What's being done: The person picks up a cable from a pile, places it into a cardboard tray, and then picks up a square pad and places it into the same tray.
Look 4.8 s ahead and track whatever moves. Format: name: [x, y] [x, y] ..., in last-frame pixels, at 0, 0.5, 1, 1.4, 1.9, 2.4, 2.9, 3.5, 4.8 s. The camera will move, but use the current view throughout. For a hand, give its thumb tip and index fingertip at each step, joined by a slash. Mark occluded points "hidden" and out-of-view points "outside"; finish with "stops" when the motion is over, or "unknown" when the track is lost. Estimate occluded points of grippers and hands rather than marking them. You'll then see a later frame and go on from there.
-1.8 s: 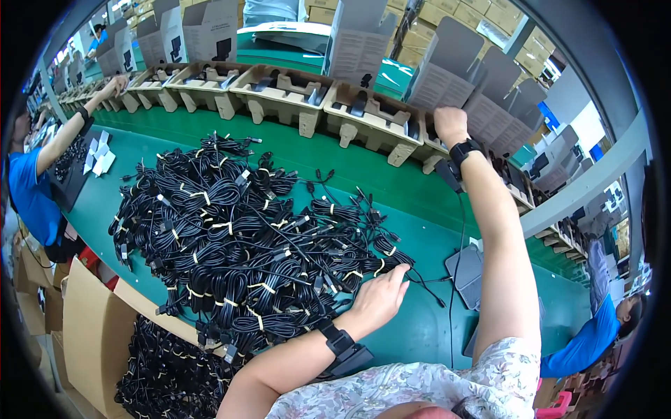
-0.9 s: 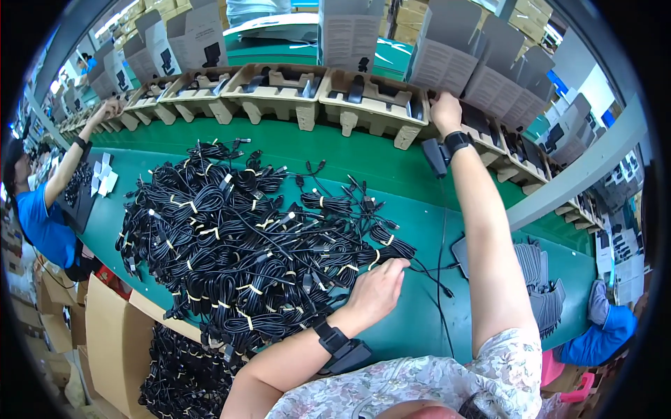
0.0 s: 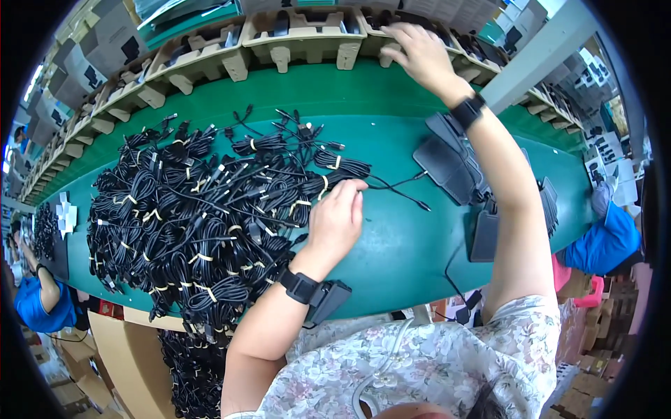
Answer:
dark square pad: [440, 164] [435, 156] outside [343, 17] [356, 16] stops
bundled black cable: hidden hidden hidden hidden hidden [187, 136] [385, 124] [366, 80] [337, 12]
left hand: [358, 196]/[362, 189] [355, 193]/[358, 186] [360, 194]/[362, 187] [367, 197]/[369, 188] [371, 194]/[375, 184] [380, 178]/[377, 163] [353, 165]/[356, 152] [355, 183]/[355, 164] [359, 189]/[362, 175]
right hand: [387, 45]/[387, 26] [443, 161]/[421, 135] outside [355, 16]/[369, 12] [162, 163]/[150, 153] [190, 159]/[185, 138] [385, 136]/[382, 144] [370, 91]/[359, 70] [326, 14]/[335, 11]

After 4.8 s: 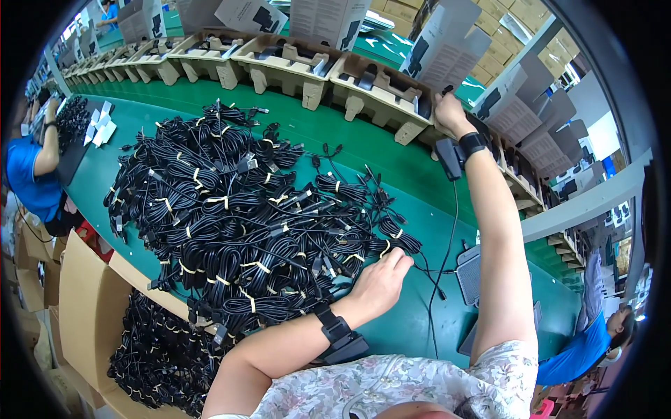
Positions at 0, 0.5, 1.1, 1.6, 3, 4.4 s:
bundled black cable: [442, 103] [449, 111] [461, 127] [461, 127] hidden hidden
dark square pad: [469, 272] [469, 272] [469, 272] [448, 274] [435, 98] [445, 116]
left hand: [399, 273]/[409, 264] [402, 271]/[408, 264] [396, 266]/[403, 262] [402, 265]/[407, 255] [409, 265]/[407, 247] [415, 273]/[419, 252]
right hand: [434, 100]/[441, 100] [446, 110]/[445, 110] [478, 226]/[490, 210] [453, 274]/[469, 257] [452, 91]/[455, 97] [276, 259]/[270, 235]

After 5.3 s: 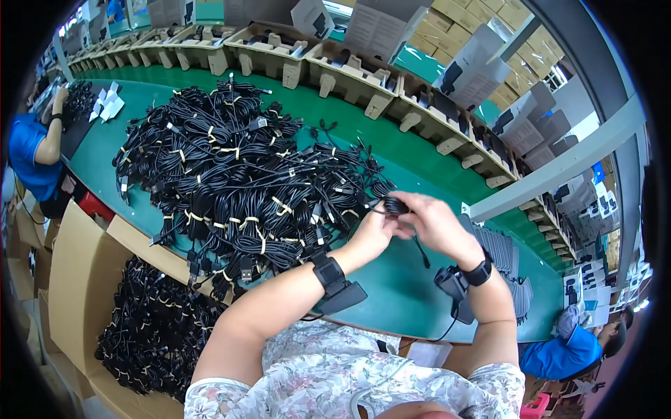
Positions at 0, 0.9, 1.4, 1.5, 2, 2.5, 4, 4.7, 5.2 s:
bundled black cable: [394, 205] [419, 93] [425, 96] [426, 96] [427, 102] [477, 136] stops
dark square pad: [451, 218] [451, 218] [451, 218] [451, 218] [451, 218] [460, 223] [417, 86] [422, 100] [422, 100]
left hand: [399, 225]/[401, 210] [393, 229]/[399, 216] [392, 227]/[398, 219] [392, 228]/[398, 220] [390, 223]/[399, 218] [387, 224]/[393, 217] [397, 229]/[401, 213] [399, 229]/[404, 216] [387, 226]/[394, 226]
right hand: [406, 218]/[393, 193] [419, 88]/[421, 91] [424, 93]/[427, 96] [423, 92]/[426, 96] [427, 93]/[433, 94] [454, 235]/[468, 209] [429, 79]/[435, 74] [364, 126]/[362, 119] [460, 270]/[462, 259]

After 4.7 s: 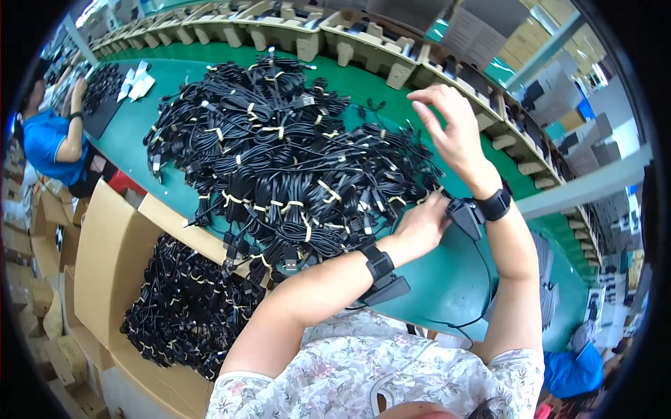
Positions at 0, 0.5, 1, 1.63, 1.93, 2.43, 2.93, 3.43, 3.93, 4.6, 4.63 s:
dark square pad: [505, 301] [505, 301] [505, 301] [505, 301] [505, 301] [505, 301] [505, 301] [505, 301] [514, 297] [505, 154] [510, 146]
left hand: [444, 223]/[451, 209] [432, 218]/[440, 219] [419, 229]/[435, 218] [395, 267]/[418, 244] [387, 279]/[410, 255] [385, 282]/[411, 260] [398, 267]/[420, 251] [398, 285]/[427, 264] [415, 295]/[450, 265] [388, 243]/[413, 192] [372, 235]/[397, 183]
right hand: [420, 111]/[418, 103] [498, 277]/[503, 267] [490, 311]/[498, 300] [375, 389]/[377, 381] [387, 371]/[386, 360] [389, 348]/[387, 341] [406, 348]/[407, 349] [500, 316]/[516, 310] [495, 318]/[523, 298] [523, 154]/[527, 143] [529, 145]/[533, 136]

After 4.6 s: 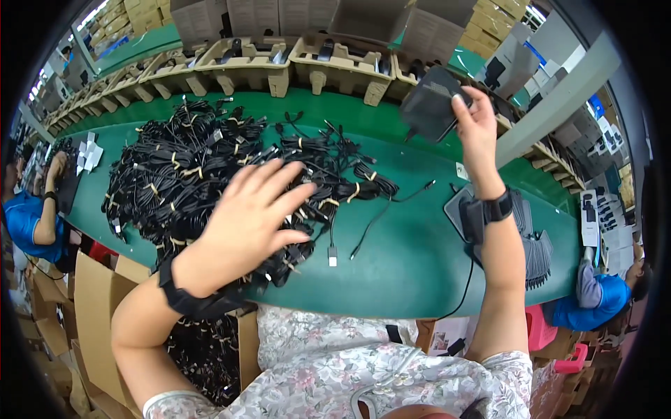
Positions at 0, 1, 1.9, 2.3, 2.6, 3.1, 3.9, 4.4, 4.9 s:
dark square pad: [433, 105] [387, 54] [379, 43] [399, 50] [401, 43] hidden hidden hidden hidden
bundled black cable: [375, 178] [375, 178] [375, 178] [375, 178] [375, 178] [375, 178] [400, 144] [354, 169] [416, 127]
left hand: [302, 237]/[309, 180] [246, 200]/[232, 153] [244, 193]/[231, 151] [243, 189]/[232, 150] [243, 184]/[232, 147] [244, 179]/[233, 145] [363, 198]/[319, 113] [343, 178]/[343, 189] [170, 124]/[153, 105]
right hand: [450, 97]/[454, 86] [385, 30]/[394, 20] [392, 21]/[398, 21] [412, 35]/[415, 37] [416, 37]/[416, 35] [362, 57]/[367, 51] [390, 141]/[385, 130] [367, 155]/[349, 125] [408, 135]/[399, 108]

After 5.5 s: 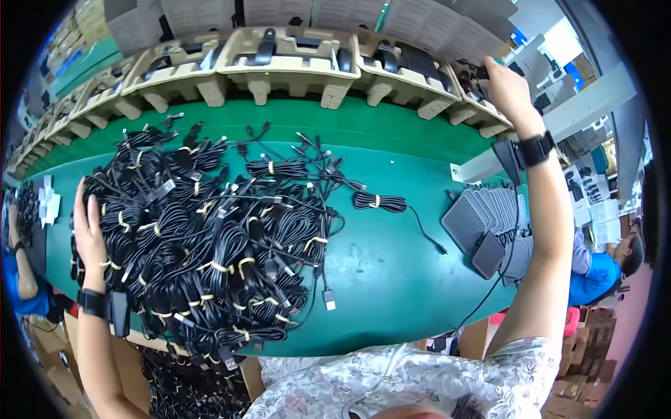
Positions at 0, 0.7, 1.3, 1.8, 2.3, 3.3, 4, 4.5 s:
bundled black cable: [480, 73] [464, 73] [469, 72] [478, 74] hidden hidden hidden hidden
dark square pad: [488, 255] [488, 255] [488, 255] [488, 255] [488, 255] [448, 141] [415, 33] [383, 50]
left hand: [93, 197]/[86, 178] [77, 216]/[71, 199] [71, 234]/[68, 213] [71, 234]/[68, 214] [73, 223]/[71, 204] [84, 194]/[79, 178] unknown
right hand: [487, 82]/[484, 66] [458, 69]/[462, 70] [466, 74]/[470, 73] [478, 71]/[477, 66] [471, 73]/[468, 69] [457, 146]/[467, 150] [418, 17]/[422, 22] [376, 30]/[385, 31]

